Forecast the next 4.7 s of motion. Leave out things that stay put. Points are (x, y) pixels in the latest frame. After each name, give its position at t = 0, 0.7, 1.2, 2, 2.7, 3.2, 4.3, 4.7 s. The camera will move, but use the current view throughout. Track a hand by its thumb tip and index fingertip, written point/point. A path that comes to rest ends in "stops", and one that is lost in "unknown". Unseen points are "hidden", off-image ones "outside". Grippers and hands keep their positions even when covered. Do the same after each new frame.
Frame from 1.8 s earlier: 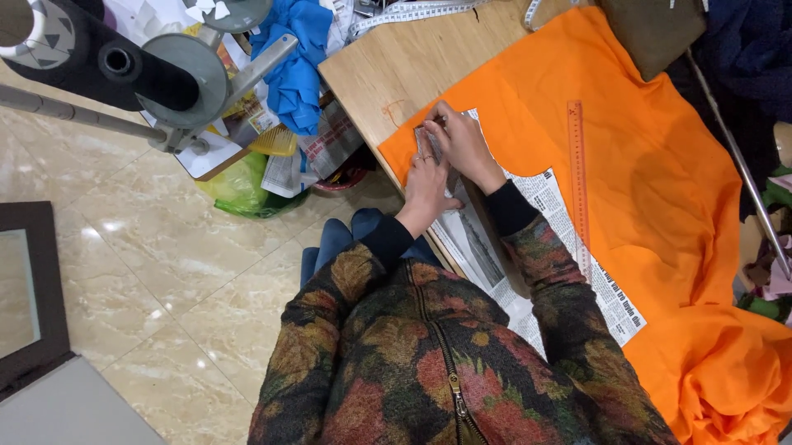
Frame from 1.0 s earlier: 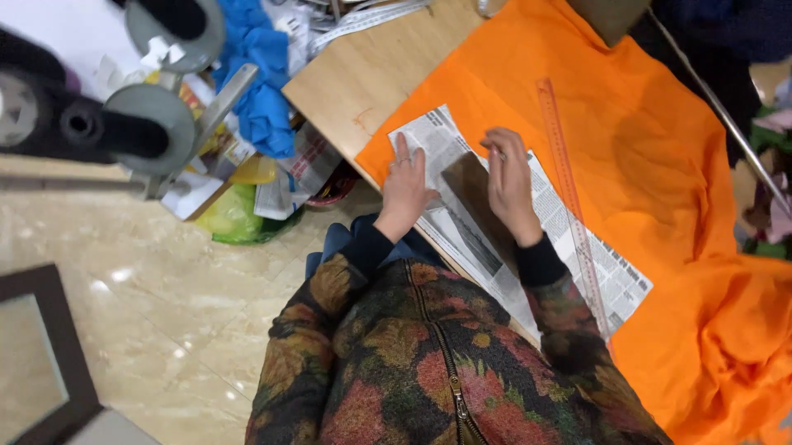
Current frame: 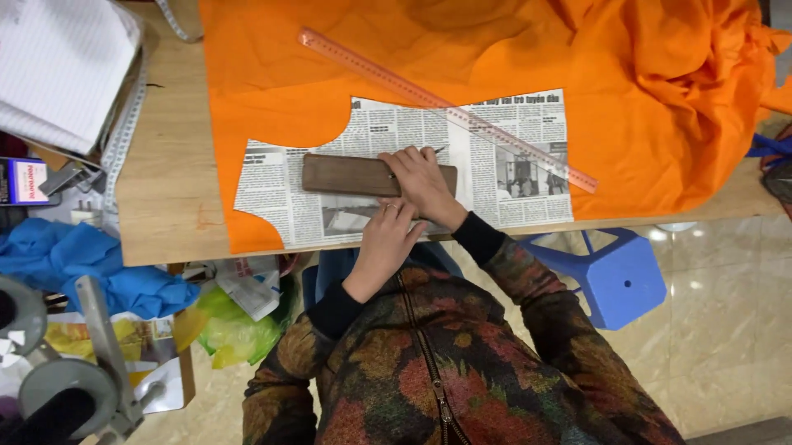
brown wooden block: (375, 177) (639, 118) (650, 129) (649, 137) stops
translucent red ruler: (448, 110) (448, 110) (448, 110) (448, 111) (746, 59) (718, 155) stops
newspaper sewing pattern: (408, 161) (408, 161) (408, 161) (408, 161) (408, 161) (419, 161) (539, 51) (747, 28)
thin marking pen: (436, 152) (698, 156) (710, 160) (606, 158) hidden hidden hidden hidden
left hand: (428, 224)/(413, 214) (477, 240)/(478, 214) (474, 243)/(479, 210) (469, 233)/(472, 209) (464, 230)/(473, 208) (474, 209)/(479, 200) (494, 219)/(500, 199) (507, 225)/(510, 210)
right hand: (379, 206)/(380, 155) (612, 141)/(658, 117) (627, 150)/(671, 123) (550, 169)/(555, 163) (730, 125)/(731, 127) (644, 139)/(641, 128) (716, 45)/(721, 46) outside

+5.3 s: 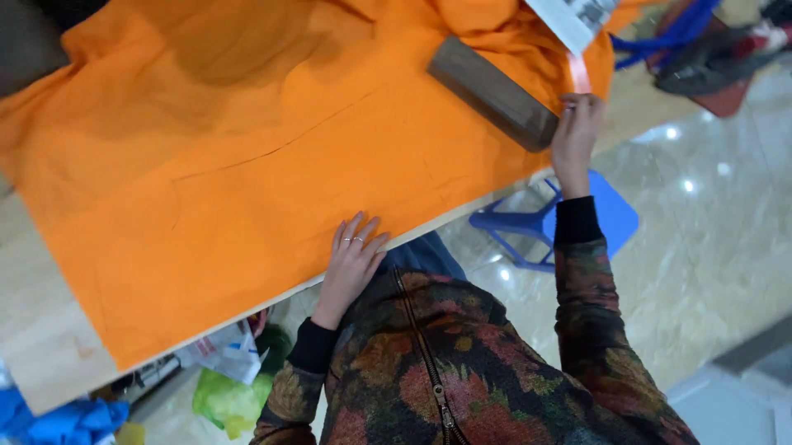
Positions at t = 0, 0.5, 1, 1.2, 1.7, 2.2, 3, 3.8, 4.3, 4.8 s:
newspaper sewing pattern: (572, 17) (572, 17) (572, 17) (572, 17) (572, 17) (572, 17) (572, 17) outside outside outside
orange fabric: (278, 142) (278, 142) (278, 142) (278, 142) (278, 142) (291, 159) (314, 150) (333, 128) (332, 124) (328, 130)
left hand: (384, 253)/(389, 236) (453, 216)/(459, 200) (482, 183)/(488, 169) (483, 180)/(492, 165) (449, 186)/(444, 173) (441, 188)/(434, 179) (437, 185)/(430, 174) (442, 185)/(437, 174) stops
right hand: (570, 109)/(565, 100) (698, 106)/(698, 105) (706, 89)/(743, 77) (715, 91)/(761, 79) outside outside outside outside outside outside

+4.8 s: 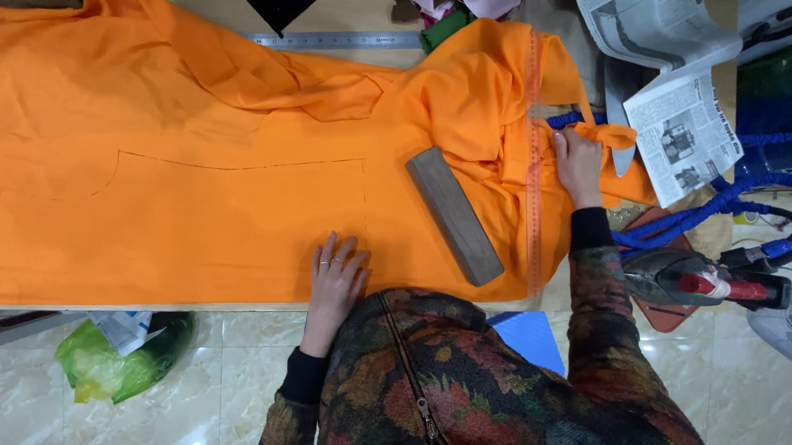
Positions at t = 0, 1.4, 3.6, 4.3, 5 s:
large tailor's scissors: hidden hidden (476, 391) (418, 438) (350, 285)
orange fabric: (297, 167) (305, 183) (241, 180) stops
left hand: (367, 268)/(367, 254) (362, 271)/(358, 249) (297, 210)/(302, 174) (307, 150)/(301, 114) (370, 295)/(353, 315)
right hand: (556, 130)/(557, 143) (566, 121)/(587, 118) (570, 436)/outside outside/(507, 441) (423, 224)/(451, 200)

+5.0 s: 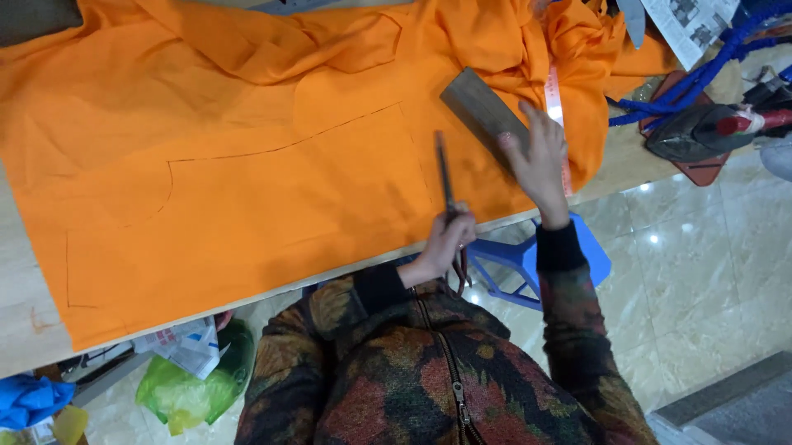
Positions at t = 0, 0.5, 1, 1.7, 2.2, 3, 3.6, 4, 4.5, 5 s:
brown wooden block: (493, 121) (494, 122) (568, 99) (615, 105) stops
large tailor's scissors: (450, 213) (369, 212) (364, 210) (345, 212) (336, 216) (390, 215) (471, 223) (488, 222) (485, 218) (485, 227)
left hand: (474, 214)/(462, 239) (392, 201)/(389, 223) (387, 202)/(381, 220) (365, 200)/(359, 217) (350, 204)/(352, 222) (406, 204)/(400, 220) (495, 229)/(496, 234) (454, 240)/(459, 202) (452, 250)/(463, 214) (450, 253)/(461, 218)
right hand: (503, 134)/(521, 103) (479, 143)/(511, 102) (543, 119)/(593, 88) (522, 70)/(561, 49) (385, 108)/(395, 66) (454, 195)/(468, 165) (455, 264)/(473, 231) (472, 251)/(489, 232) (472, 253)/(487, 234) (475, 265)/(494, 244)

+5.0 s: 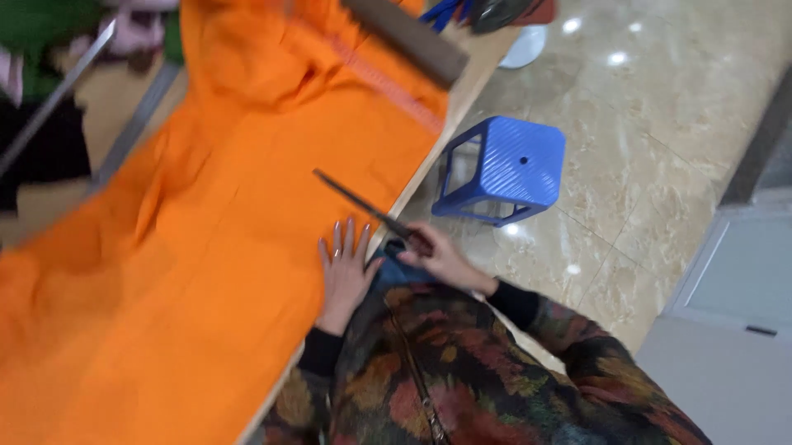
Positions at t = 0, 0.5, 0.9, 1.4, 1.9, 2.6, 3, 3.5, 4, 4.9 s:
large tailor's scissors: (386, 220) (435, 273) (426, 276) (408, 269) (402, 263) (404, 262) (379, 249) (377, 245) (355, 233) (338, 217)
left hand: (383, 258)/(368, 225) (372, 271)/(381, 260) (359, 264)/(369, 250) (335, 260)/(353, 240) (333, 259)/(356, 241) stops
right hand: (401, 256)/(405, 225) (448, 274)/(429, 285) (437, 277)/(424, 291) (414, 276)/(404, 278) (405, 272)/(403, 267) (402, 269)/(404, 274) (378, 256)/(386, 265) (374, 248)/(387, 263) (354, 236)/(366, 253) (335, 218)/(352, 233)

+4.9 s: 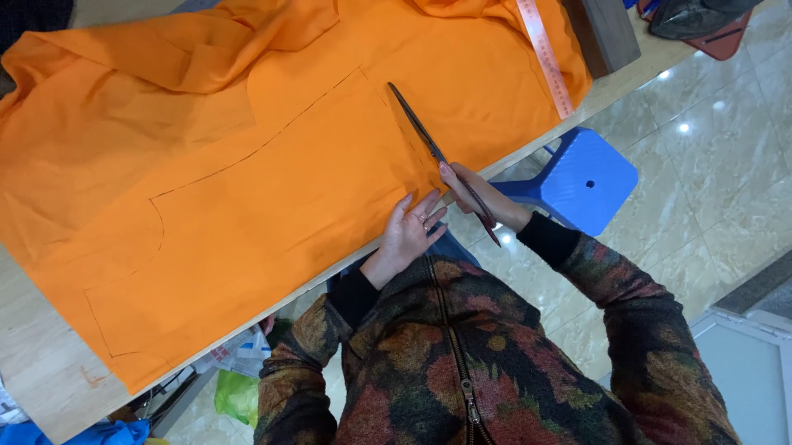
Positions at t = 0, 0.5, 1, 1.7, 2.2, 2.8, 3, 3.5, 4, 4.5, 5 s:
large tailor's scissors: (442, 161) (428, 137) (428, 133) (421, 123) (417, 118) (433, 100) (448, 78) outside outside outside outside
left hand: (409, 193)/(436, 189) (410, 192)/(436, 187) (410, 192)/(437, 188) (409, 193)/(436, 188) (409, 192)/(437, 188) (444, 192)/(433, 161) (435, 137)/(409, 101) (447, 88)/(397, 69) stops
right hand: (439, 160)/(446, 183) (421, 137)/(431, 160) (422, 132)/(432, 158) (411, 120)/(426, 142) (407, 114)/(422, 136) (433, 101)/(437, 126) (450, 74)/(450, 98) outside/(455, 10) outside outside outside/(406, 8)

